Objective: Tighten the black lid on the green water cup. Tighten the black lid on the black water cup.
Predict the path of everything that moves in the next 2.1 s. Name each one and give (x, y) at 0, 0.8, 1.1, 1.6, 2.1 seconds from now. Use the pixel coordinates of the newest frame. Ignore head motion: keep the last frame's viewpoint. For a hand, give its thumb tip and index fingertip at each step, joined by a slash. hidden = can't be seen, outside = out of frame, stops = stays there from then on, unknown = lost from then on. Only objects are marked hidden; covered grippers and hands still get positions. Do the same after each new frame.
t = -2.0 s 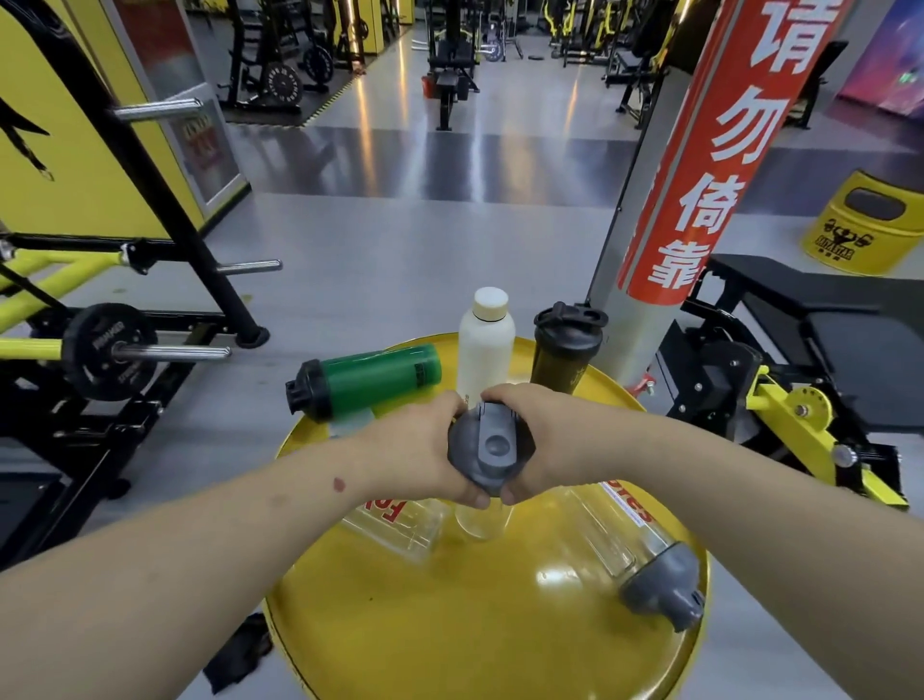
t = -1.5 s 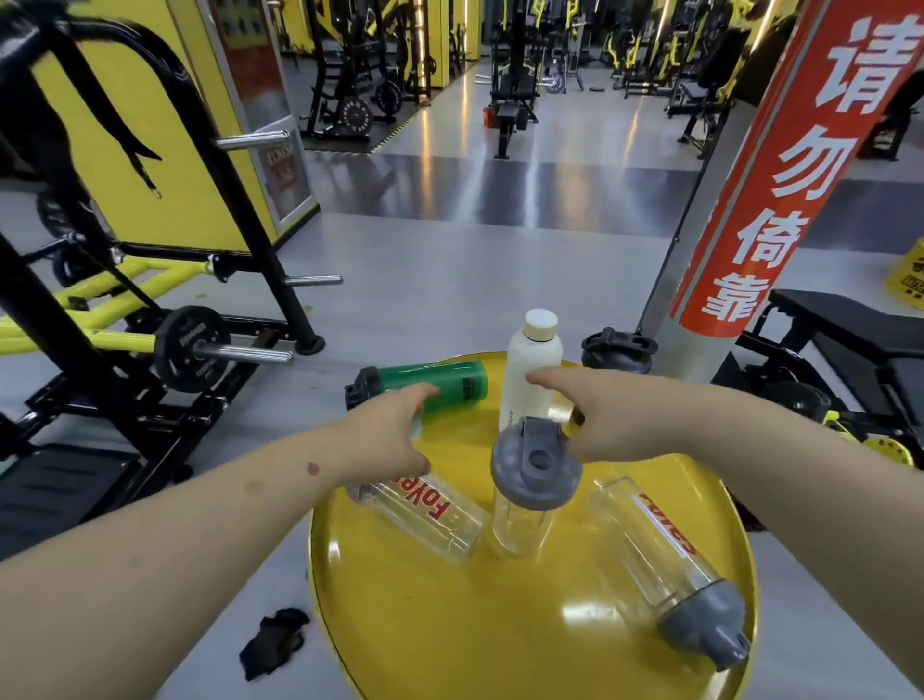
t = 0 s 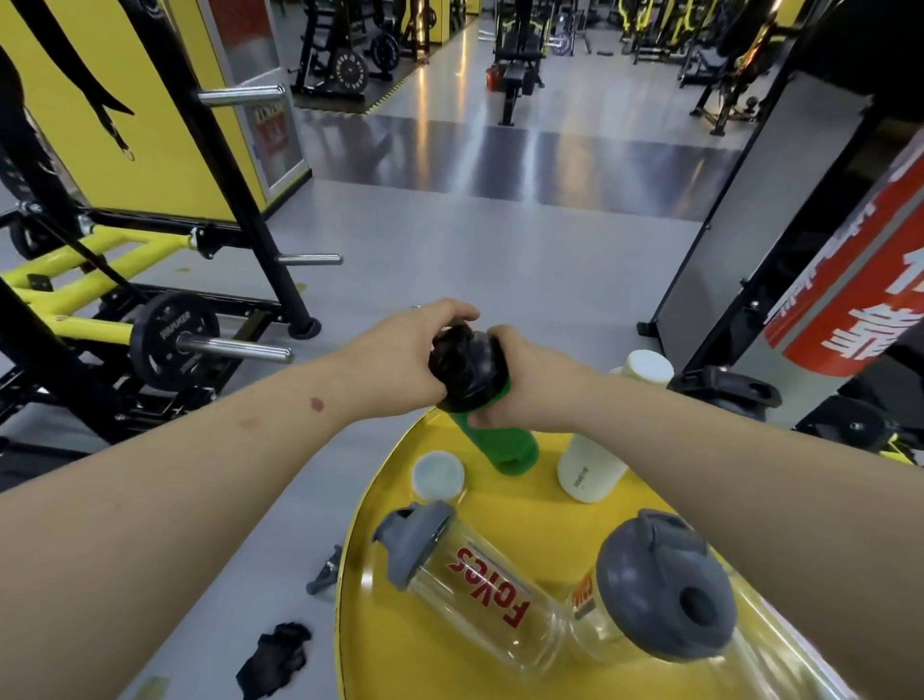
green shaker cup with black lid: (487, 401) (521, 423) (520, 431) (512, 442) (524, 425)
clear FoYes shaker cup with gray lid: (469, 583) (469, 583) (470, 580) (469, 562) (501, 536)
left hand: (442, 391)/(474, 317) (494, 397)/(504, 328) (447, 555)/(439, 480) (421, 583)/(435, 477) (497, 592)/(514, 451)
right hand: (461, 420)/(481, 355) (507, 429)/(527, 377) (519, 420)/(567, 373) (498, 435)/(496, 362) (531, 478)/(523, 441)

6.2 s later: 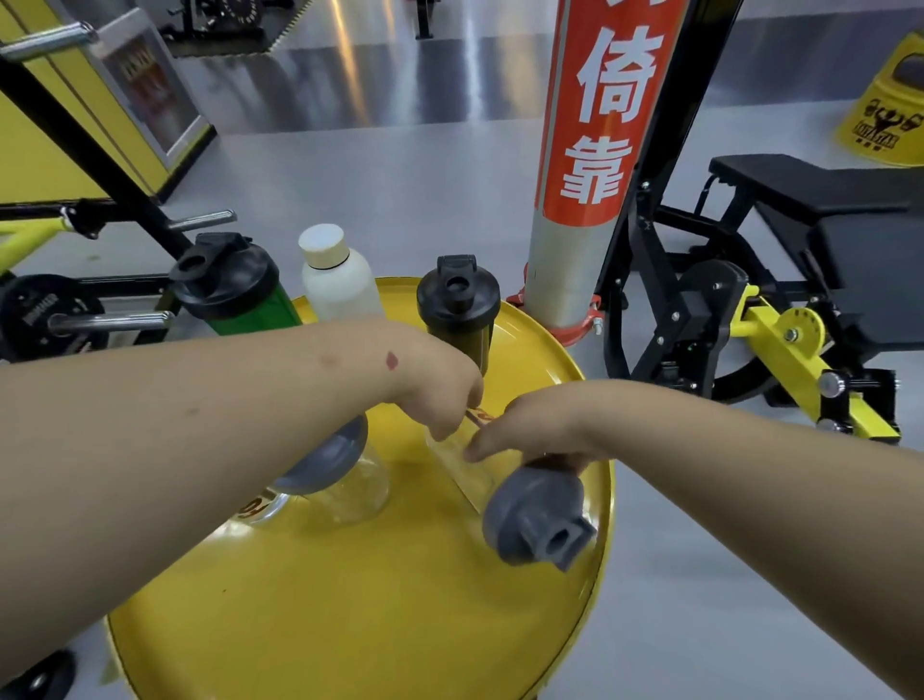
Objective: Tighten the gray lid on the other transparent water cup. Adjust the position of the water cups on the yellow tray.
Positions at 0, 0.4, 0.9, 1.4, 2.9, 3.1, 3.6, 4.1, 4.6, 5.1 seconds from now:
clear shaker cup with gray lid: (335, 469) (335, 469) (335, 469) (335, 469) (242, 467) (202, 475) (144, 494) (177, 482) (151, 488) outside
clear FoYes shaker cup with gray lid: (260, 507) (260, 507) (260, 507) (260, 507) (139, 476) (152, 470) (152, 467) (149, 466) (150, 468) (141, 472)
clear FoYes shaker cup with gray lid: (510, 489) (503, 430) (482, 416) (471, 424) (462, 463) stops
left hand: (444, 428)/(468, 402) (462, 480)/(485, 394) (433, 444)/(461, 394) (443, 449)/(452, 383) (166, 517)/(224, 334) (118, 530)/(186, 361) (140, 496)/(180, 380) (144, 514)/(188, 382) (131, 523)/(170, 364) (111, 517)/(159, 396)
right hand: (457, 460)/(500, 454) (469, 390)/(487, 423) (463, 394)/(466, 375) (473, 401)/(468, 387) (283, 516)/(297, 410) (223, 510)/(264, 377) (221, 484)/(215, 354) (271, 498)/(267, 384) (261, 508)/(278, 368) (158, 508)/(215, 423)

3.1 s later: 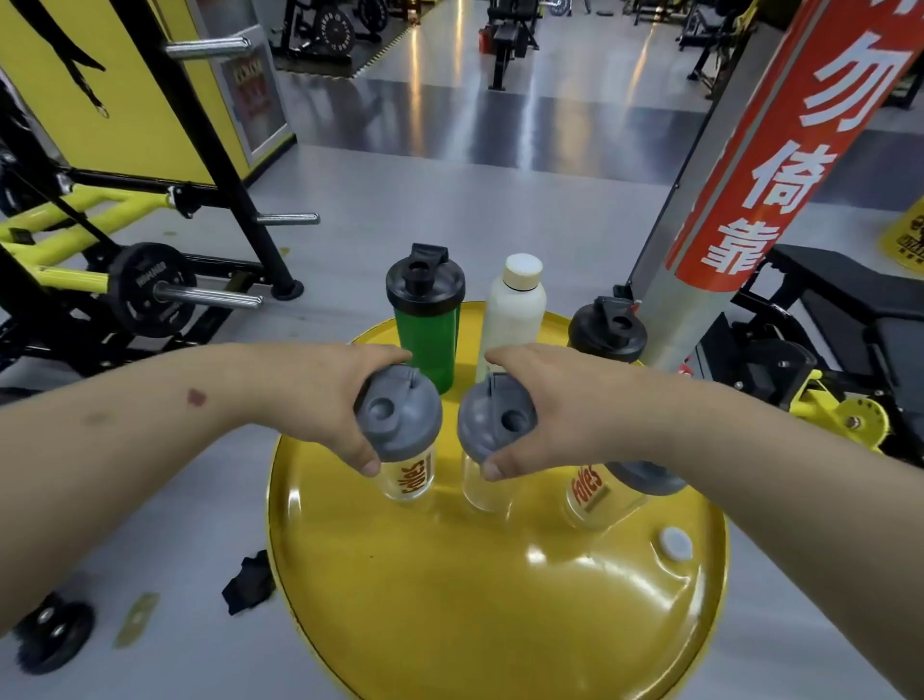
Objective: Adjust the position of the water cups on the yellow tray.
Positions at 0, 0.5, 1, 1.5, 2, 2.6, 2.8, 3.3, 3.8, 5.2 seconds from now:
clear shaker cup with gray lid: (494, 440) (471, 445) (481, 442) (474, 443) (404, 488) (404, 488) (404, 488) (404, 488) (404, 488) (509, 451)
clear FoYes shaker cup with gray lid: (403, 432) (401, 429) (402, 429) (399, 431) (400, 430) (401, 435) (401, 433) (403, 434) (408, 478) (408, 478)
left hand: (381, 475)/(414, 347) (384, 452)/(407, 362) (391, 467)/(420, 365) (374, 473)/(395, 347) (354, 465)/(388, 372) (354, 466)/(383, 379) (352, 467)/(380, 372) (351, 467)/(378, 372) (353, 380)/(417, 314) (478, 458)/(477, 413)
right hand: (485, 473)/(488, 372) (489, 452)/(453, 346) (506, 472)/(485, 378) (503, 479)/(491, 366) (399, 465)/(432, 403) (396, 454)/(429, 405) (396, 450)/(425, 401) (394, 462)/(425, 403) (483, 459)/(505, 323) (528, 474)/(551, 420)

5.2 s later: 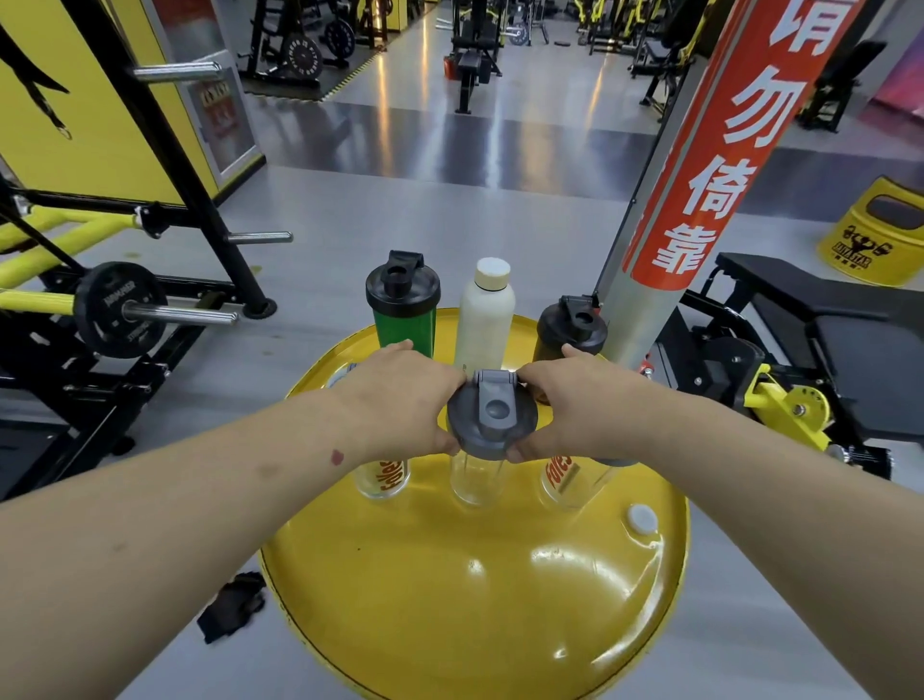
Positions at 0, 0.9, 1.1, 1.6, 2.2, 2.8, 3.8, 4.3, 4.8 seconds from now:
clear FoYes shaker cup with gray lid: (582, 469) (594, 441) (587, 439) (593, 448) (594, 458) stops
black shaker cup with black lid: (567, 335) (567, 335) (567, 335) (567, 335) (567, 335) (566, 350) (565, 357) (555, 379) (555, 379)
left hand: (458, 441)/(456, 401) (588, 386)/(584, 395) (575, 408)/(578, 403) (564, 418)/(583, 404) (554, 342)/(562, 328) (534, 342)/(529, 329) (535, 347)/(530, 331) (533, 317)/(540, 308) (457, 280)/(471, 258)
right hand: (504, 452)/(523, 405) (652, 414)/(631, 401) (637, 406)/(620, 402) (646, 418)/(633, 418) (635, 321)/(635, 338) (622, 298)/(604, 325) (619, 305)/(607, 336) (629, 280)/(622, 289) (500, 285)/(506, 263)

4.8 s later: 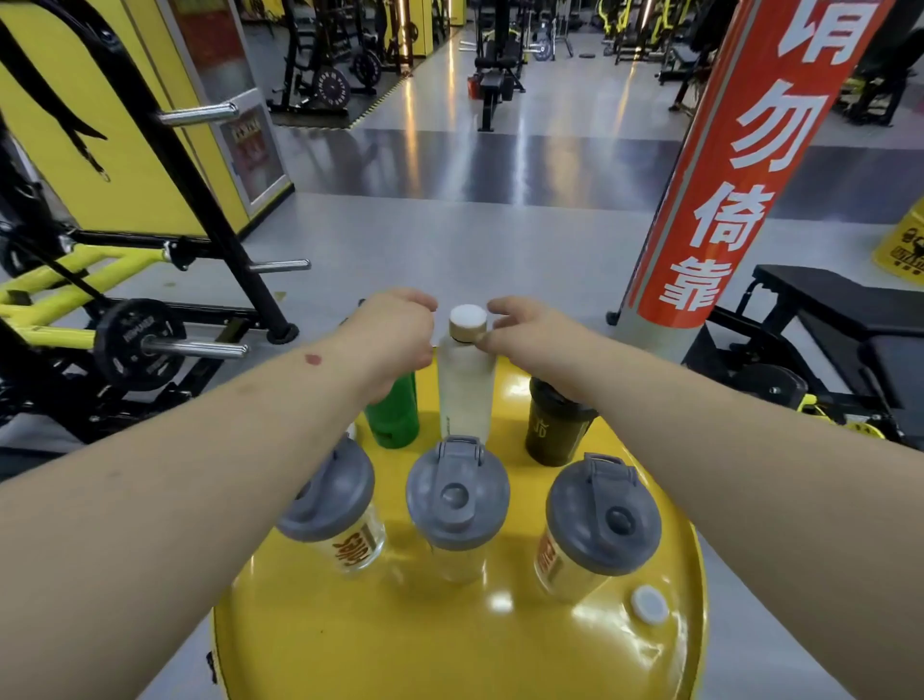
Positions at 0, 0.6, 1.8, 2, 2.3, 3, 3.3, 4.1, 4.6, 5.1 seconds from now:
clear shaker cup with gray lid: (458, 509) (458, 509) (458, 509) (458, 509) (458, 509) (458, 509) (459, 509) (456, 556) stops
green shaker cup with black lid: (390, 404) (390, 404) (359, 371) (358, 371) (362, 372) (376, 369) stops
left hand: (422, 335)/(441, 308) (423, 371)/(447, 329) (319, 357)/(353, 324) (315, 355)/(349, 319) (314, 355)/(343, 316) (401, 490)/(426, 434) (428, 540)/(446, 464) (526, 550)/(517, 465) (599, 564)/(560, 496) (599, 563)/(558, 493)
right hand: (471, 338)/(485, 309) (458, 335)/(468, 318) (413, 359)/(398, 356) (412, 362)/(394, 357) (413, 369)/(400, 357) (450, 492)/(468, 437) (468, 549)/(476, 482) (605, 451)/(589, 435) (602, 455)/(604, 469) (602, 462)/(606, 471)

